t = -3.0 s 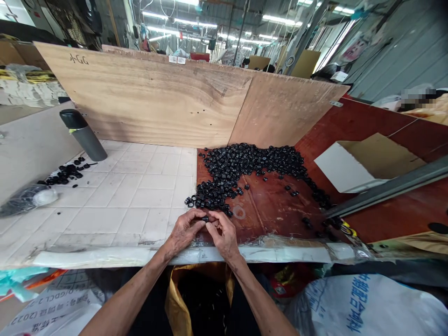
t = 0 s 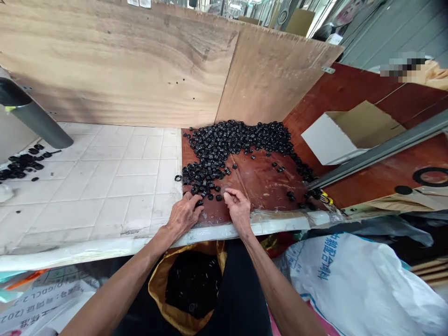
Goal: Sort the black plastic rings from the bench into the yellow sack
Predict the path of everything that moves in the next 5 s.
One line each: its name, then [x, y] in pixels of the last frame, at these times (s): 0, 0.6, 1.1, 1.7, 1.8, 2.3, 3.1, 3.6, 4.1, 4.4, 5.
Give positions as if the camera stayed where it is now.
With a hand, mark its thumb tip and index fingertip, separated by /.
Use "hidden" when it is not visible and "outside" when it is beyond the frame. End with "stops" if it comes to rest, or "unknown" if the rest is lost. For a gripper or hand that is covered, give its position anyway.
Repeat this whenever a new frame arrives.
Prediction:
left hand: [200, 206]/[200, 201] [195, 205]/[195, 197] [202, 209]/[206, 201] [206, 209]/[209, 203] [207, 209]/[208, 203] [206, 208]/[210, 202] [207, 209]/[211, 204] [207, 208]/[209, 205] [207, 205]/[209, 203] [207, 206]/[208, 202] [205, 204]/[206, 201]
right hand: [225, 194]/[224, 191] [212, 205]/[211, 201] [210, 207]/[208, 203] [212, 207]/[208, 204] [213, 207]/[208, 204] [212, 206]/[210, 203] [211, 206]/[214, 197] [211, 206]/[207, 205] [211, 206]/[208, 203] [210, 204]/[209, 197] [209, 204]/[206, 202]

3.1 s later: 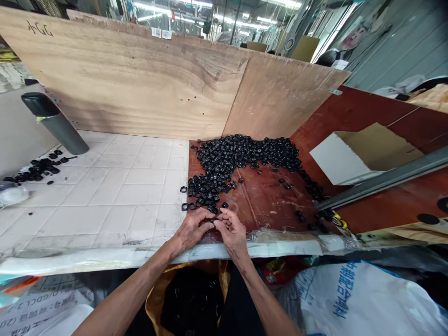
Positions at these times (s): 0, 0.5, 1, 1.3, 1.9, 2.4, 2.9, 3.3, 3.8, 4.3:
black plastic ring: [214, 219] [213, 219] [213, 219] [213, 214] [210, 215] [207, 214] [208, 212] [209, 214] [210, 227] [206, 247]
left hand: [213, 223]/[216, 218] [213, 223]/[215, 219] [213, 220]/[215, 217] [212, 220]/[214, 216] [210, 218]/[211, 214] [208, 214]/[208, 212] [209, 215]/[208, 212] [208, 217]/[210, 214] [208, 228]/[208, 225] [204, 249]/[205, 244]
right hand: [217, 220]/[220, 211] [216, 221]/[213, 219] [217, 220]/[214, 217] [216, 218]/[215, 211] [215, 219]/[211, 216] [212, 216]/[207, 213] [211, 213]/[210, 217] [213, 217]/[212, 217] [211, 230]/[209, 225] [210, 253]/[208, 254]

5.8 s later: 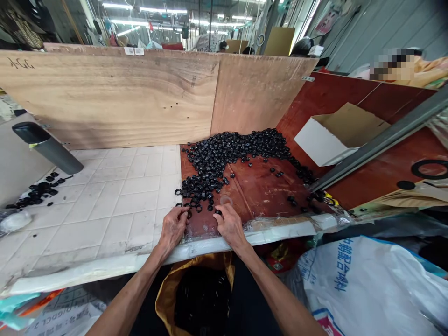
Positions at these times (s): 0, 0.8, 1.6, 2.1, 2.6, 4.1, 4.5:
black plastic ring: [218, 213] [211, 215] [200, 218] [198, 215] [200, 231] hidden hidden
left hand: [187, 213]/[189, 210] [199, 219]/[196, 215] [199, 222]/[200, 218] [198, 220]/[198, 215] [195, 235]/[199, 233] [204, 213]/[202, 208] [204, 212]/[203, 208]
right hand: [217, 214]/[214, 210] [208, 219]/[207, 215] [203, 213]/[204, 222] [202, 219]/[203, 224] [201, 232]/[202, 235] [207, 213]/[207, 208] [206, 211]/[206, 211]

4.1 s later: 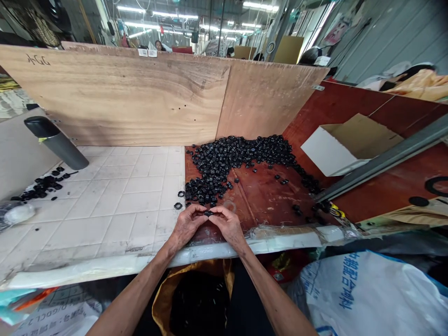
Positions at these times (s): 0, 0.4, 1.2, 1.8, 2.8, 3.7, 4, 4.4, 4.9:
black plastic ring: [208, 214] [208, 214] [208, 213] [206, 214] [208, 212] [209, 236] [203, 235] [201, 247] hidden
left hand: [207, 217]/[205, 212] [207, 216]/[206, 212] [206, 217]/[206, 213] [207, 217]/[206, 215] [206, 217]/[207, 214] [204, 238]/[213, 235] [202, 239]/[204, 237] [200, 251]/[201, 249] [199, 255]/[199, 249]
right hand: [210, 217]/[210, 212] [209, 215]/[209, 215] [211, 216]/[209, 213] [209, 214]/[207, 212] [211, 211]/[210, 222] [210, 227]/[211, 241] [208, 234]/[206, 237] [203, 251]/[203, 252] [209, 236]/[213, 240]

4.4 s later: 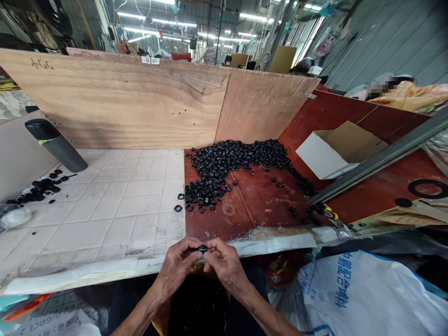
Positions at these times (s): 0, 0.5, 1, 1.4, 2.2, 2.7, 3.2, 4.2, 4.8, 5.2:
black plastic ring: hidden hidden [212, 212] [213, 211] [208, 211] [210, 211] [209, 210] [209, 210] [208, 225] hidden
left hand: [202, 253]/[203, 251] [201, 257]/[201, 251] [199, 214]/[203, 212] [201, 217]/[203, 215] [207, 216]/[205, 208] [207, 214]/[210, 209] [208, 213]/[211, 208] [206, 212]/[209, 206] [207, 227]/[213, 221] [192, 228]/[191, 226]
right hand: [205, 253]/[204, 254] [210, 238]/[214, 242] [212, 215]/[208, 208] [212, 213]/[213, 211] [211, 214]/[210, 210] [212, 213]/[210, 210] [211, 212]/[209, 211] [213, 211]/[214, 220] [210, 221]/[213, 231] [217, 219]/[217, 219]

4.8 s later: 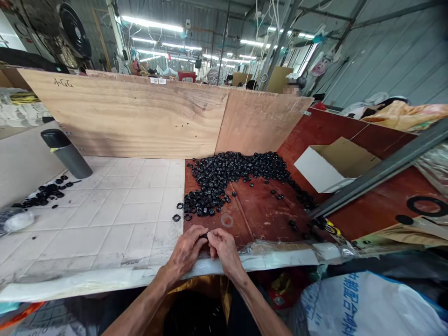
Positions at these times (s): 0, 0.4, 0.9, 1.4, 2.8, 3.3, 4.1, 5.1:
black plastic ring: hidden hidden [191, 223] [196, 232] [201, 224] [202, 225] [201, 227] [202, 241]
left hand: [204, 238]/[210, 232] [189, 238]/[189, 236] [192, 227]/[191, 218] [196, 232]/[199, 227] [202, 230]/[199, 221] [202, 229]/[201, 224] [202, 228]/[202, 224] [199, 244]/[206, 240]
right hand: [208, 232]/[210, 242] [215, 231]/[216, 230] [211, 222]/[210, 214] [209, 224]/[207, 216] [207, 226]/[205, 221] [205, 227]/[204, 225] [205, 223]/[205, 231] [204, 232]/[205, 249]

